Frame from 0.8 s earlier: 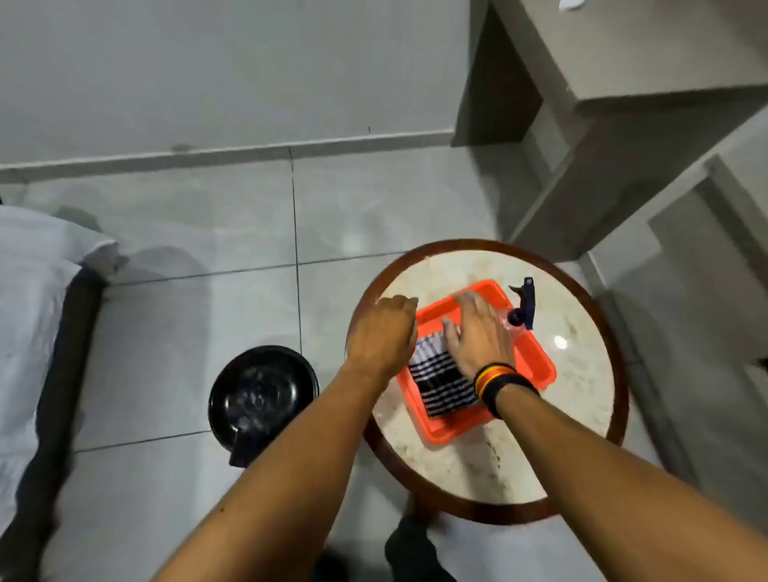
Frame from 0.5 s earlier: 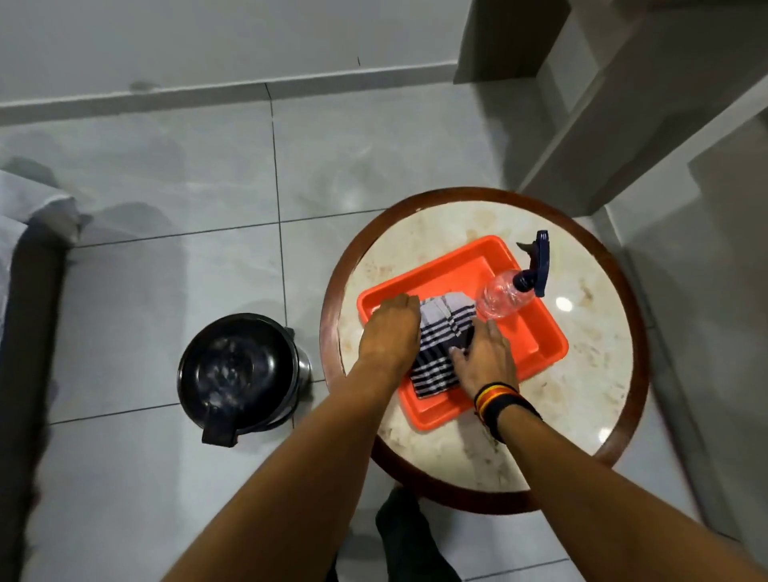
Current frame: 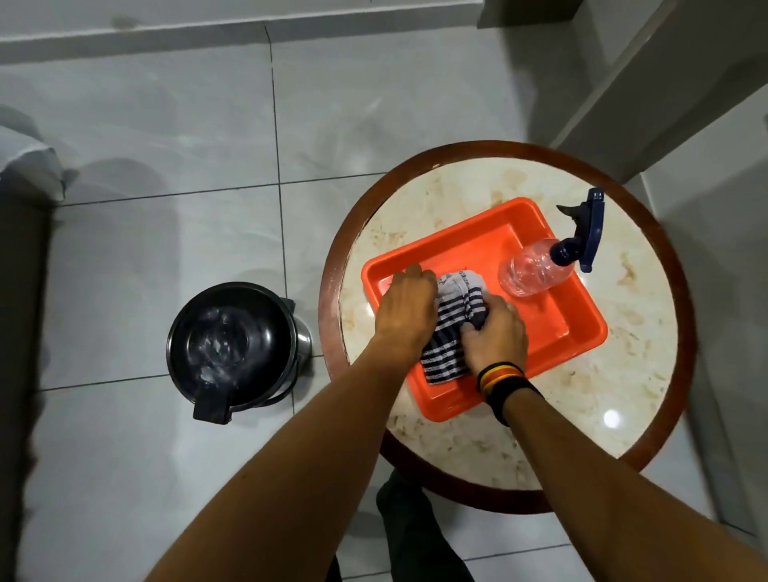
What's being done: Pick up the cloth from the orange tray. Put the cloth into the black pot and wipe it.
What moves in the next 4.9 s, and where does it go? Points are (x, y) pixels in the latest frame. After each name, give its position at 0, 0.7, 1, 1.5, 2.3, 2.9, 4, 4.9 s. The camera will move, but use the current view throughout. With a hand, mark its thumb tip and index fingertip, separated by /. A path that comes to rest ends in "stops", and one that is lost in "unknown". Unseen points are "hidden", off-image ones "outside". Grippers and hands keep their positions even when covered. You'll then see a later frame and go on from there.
black and white striped cloth: (452, 324) (191, 328) (195, 370) (211, 354) (203, 320) (201, 334) (191, 359) (225, 358)
left hand: (426, 291)/(427, 279) (170, 306)/(166, 309) (202, 383)/(189, 388) (232, 421)/(175, 406) (234, 409)/(203, 407) (236, 409)/(204, 408) (274, 428)/(211, 407) (280, 422)/(209, 406)
right hand: (467, 325)/(481, 297) (226, 301)/(218, 275) (221, 339)/(207, 323) (214, 371)/(213, 331) (199, 337)/(192, 311) (206, 358)/(194, 335) (188, 391)/(175, 362) (227, 387)/(218, 363)

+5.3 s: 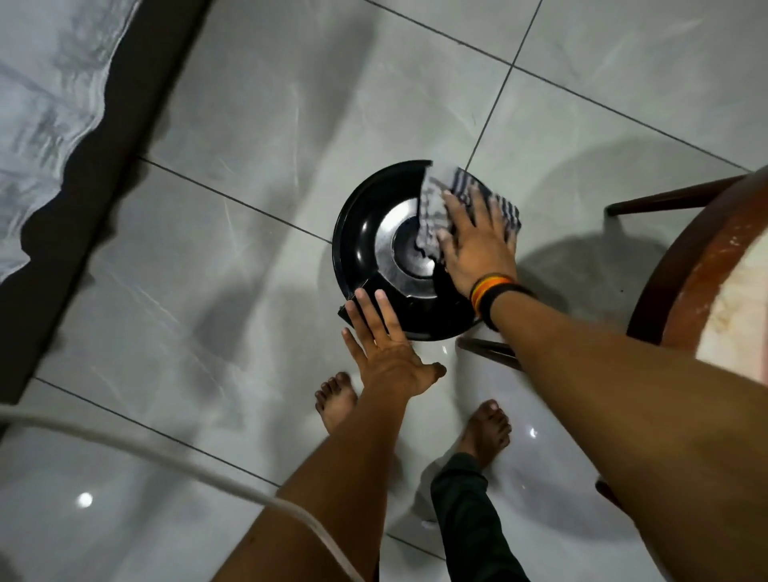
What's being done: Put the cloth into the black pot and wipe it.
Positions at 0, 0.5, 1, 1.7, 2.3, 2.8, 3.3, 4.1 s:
black and white striped cloth: (463, 214) (470, 267) (476, 223) (478, 226) (452, 275) (500, 258) (452, 211) (436, 211)
left hand: (448, 367)/(374, 293) (383, 319)/(396, 219) (415, 318)/(409, 220) (391, 310)/(398, 211) (390, 310)/(397, 211) (392, 310)/(399, 211) (392, 307)/(395, 213) (399, 305)/(385, 201)
right hand: (445, 231)/(449, 196) (450, 297)/(455, 258) (466, 254)/(462, 213) (458, 249)/(476, 213) (421, 304)/(459, 278) (497, 279)/(505, 266) (428, 228)/(424, 211) (419, 242)/(411, 220)

